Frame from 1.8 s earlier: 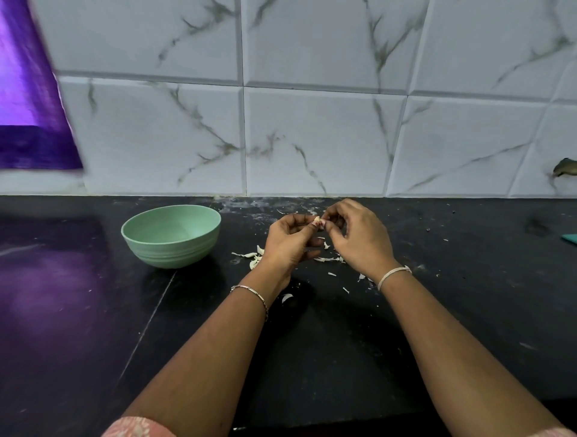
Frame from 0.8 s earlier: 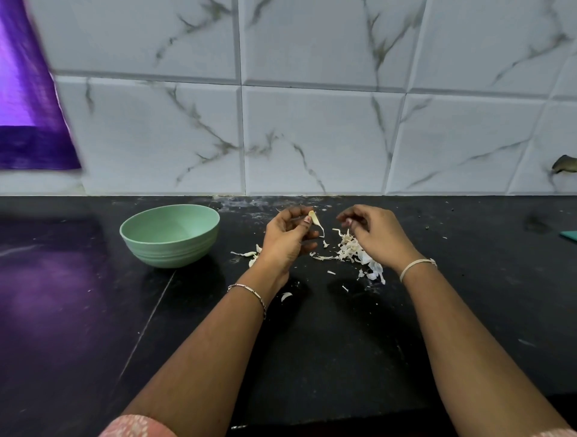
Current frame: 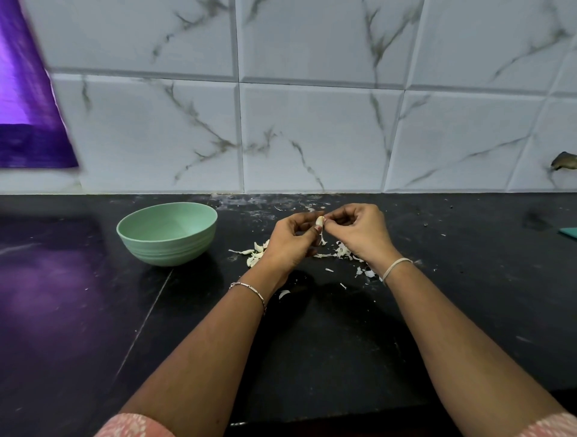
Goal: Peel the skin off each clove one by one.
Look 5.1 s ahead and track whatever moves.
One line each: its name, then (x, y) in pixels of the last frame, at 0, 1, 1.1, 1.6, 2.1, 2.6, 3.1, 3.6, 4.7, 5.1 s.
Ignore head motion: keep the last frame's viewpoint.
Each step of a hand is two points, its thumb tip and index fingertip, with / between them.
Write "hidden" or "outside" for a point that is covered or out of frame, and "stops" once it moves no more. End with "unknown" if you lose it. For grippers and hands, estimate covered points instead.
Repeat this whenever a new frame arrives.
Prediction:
small garlic clove: (320, 223) (331, 285) (331, 286) (311, 233) (313, 227) (316, 228) (315, 230) (312, 233) (307, 223) (304, 219)
left hand: (320, 226)/(324, 217) (334, 286)/(325, 268) (328, 294)/(325, 278) (306, 231)/(305, 239) (313, 230)/(308, 226) (313, 230)/(310, 229) (309, 232)/(309, 232) (304, 234)/(307, 234) (303, 225)/(303, 221) (305, 224)/(303, 220)
right hand: (321, 221)/(323, 220) (350, 232)/(354, 231) (361, 229)/(352, 226) (321, 233)/(317, 229) (323, 225)/(316, 225) (327, 223)/(320, 222) (326, 227)/(318, 228) (320, 230)/(313, 232) (323, 226)/(312, 225) (316, 225)/(305, 230)

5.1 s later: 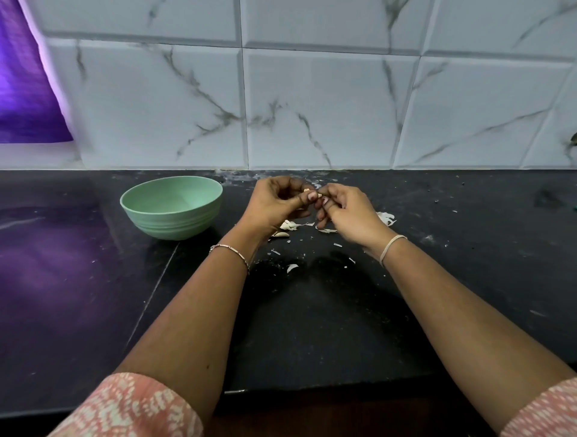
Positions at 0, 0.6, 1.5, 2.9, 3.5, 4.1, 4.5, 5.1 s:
right hand: (325, 199)/(313, 204) (320, 199)/(313, 197) (319, 197)/(317, 198) (315, 188)/(322, 190) (321, 193)/(325, 192) (321, 194)/(327, 193) (348, 172)/(342, 192) (319, 190)/(321, 186)

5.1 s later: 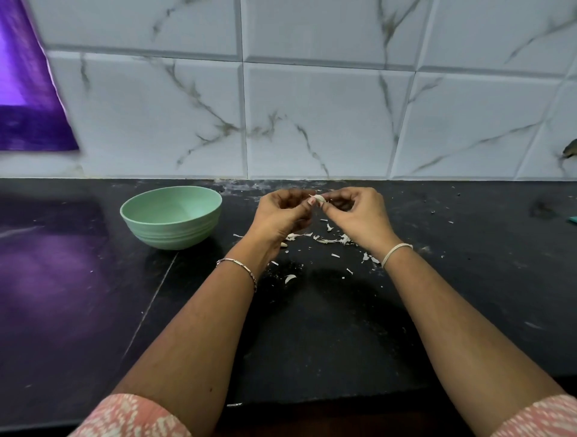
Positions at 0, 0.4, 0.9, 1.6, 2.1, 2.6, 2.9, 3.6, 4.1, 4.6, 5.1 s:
small garlic clove: (319, 199) (314, 206) (312, 201) (320, 211) (316, 209) (321, 209) (316, 206) (322, 205) stops
left hand: (315, 201)/(315, 199) (312, 200)/(313, 199) (310, 198)/(309, 198) (320, 206)/(319, 204) (316, 213)/(321, 204) (318, 215)/(315, 204) (314, 210)/(308, 201) (317, 211)/(317, 205) (317, 209)/(317, 201) (323, 213)/(319, 208) (318, 210)/(320, 203)
right hand: (317, 201)/(319, 197) (313, 206)/(312, 210) (316, 204)/(316, 206) (332, 200)/(334, 197) (359, 213)/(359, 215) (341, 197)/(341, 199) (323, 203)/(319, 203) (331, 203)/(326, 201) stops

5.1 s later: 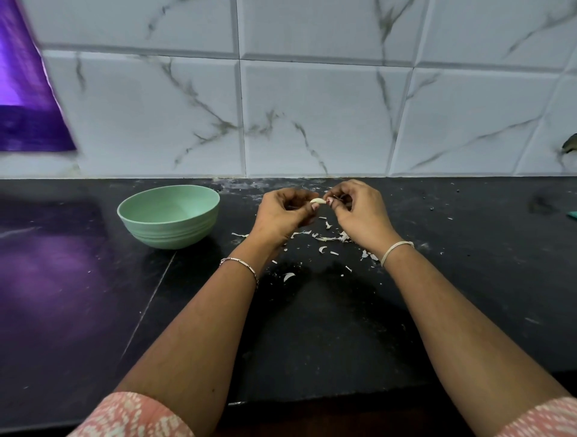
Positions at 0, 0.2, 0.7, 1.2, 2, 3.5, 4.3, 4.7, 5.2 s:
small garlic clove: (318, 201) (314, 200) (311, 195) (309, 194) (317, 195) (345, 199) (332, 201) stops
left hand: (316, 208)/(318, 200) (312, 208)/(313, 198) (312, 200)/(311, 192) (310, 197)/(308, 194) (310, 198)/(311, 198) (332, 217)/(334, 216) (337, 209)/(328, 200) (327, 201)/(325, 198) (328, 199)/(321, 192)
right hand: (329, 200)/(323, 199) (320, 198)/(318, 191) (316, 203)/(321, 199) (314, 202)/(317, 199) (320, 196)/(324, 189) (347, 209)/(350, 194) (332, 205)/(333, 195) (334, 199)/(338, 194) (330, 202)/(337, 195)

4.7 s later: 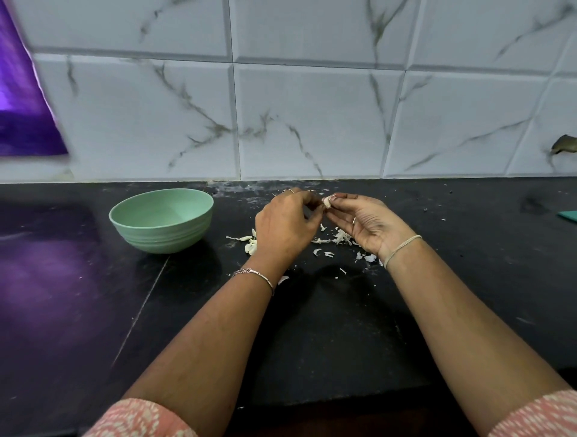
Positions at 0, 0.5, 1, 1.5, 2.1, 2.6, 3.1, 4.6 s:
small garlic clove: (326, 202) (325, 204) (333, 204) (336, 200) (328, 197) (327, 197) (323, 201) (313, 208)
left hand: (321, 204)/(319, 200) (322, 202)/(315, 195) (305, 208)/(307, 206) (309, 218)/(320, 218) (324, 200)/(331, 188) (324, 197)/(325, 189) (319, 201)/(324, 191) (309, 203)/(315, 199)
right hand: (328, 202)/(331, 196) (324, 204)/(331, 198) (334, 205)/(329, 194) (338, 205)/(330, 189) (329, 200)/(324, 193) (330, 198)/(320, 196) (324, 200)/(316, 200) (319, 214)/(318, 214)

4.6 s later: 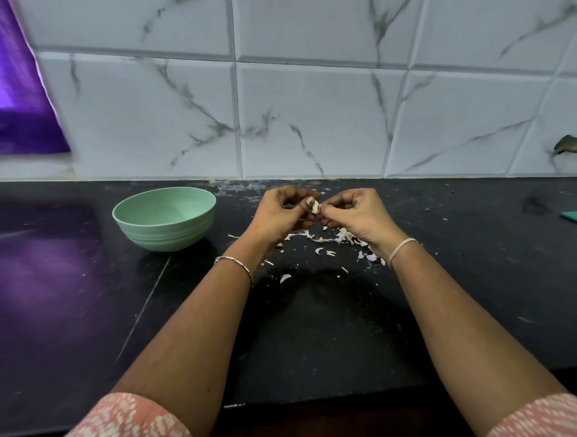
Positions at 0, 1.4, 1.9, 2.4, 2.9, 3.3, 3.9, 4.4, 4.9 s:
left hand: (312, 202)/(317, 198) (312, 202)/(316, 199) (311, 199)/(315, 196) (311, 201)/(315, 196) (311, 204)/(311, 201) (305, 203)/(311, 204) (316, 203)/(311, 203) (313, 208)/(311, 213) (316, 201)/(316, 208)
right hand: (321, 212)/(321, 213) (321, 215)/(321, 213) (320, 211)/(322, 212) (321, 201)/(322, 201) (319, 207)/(319, 202) (322, 206)/(322, 199) (320, 210)/(316, 203) (320, 211)/(319, 211) (319, 207)/(320, 207)

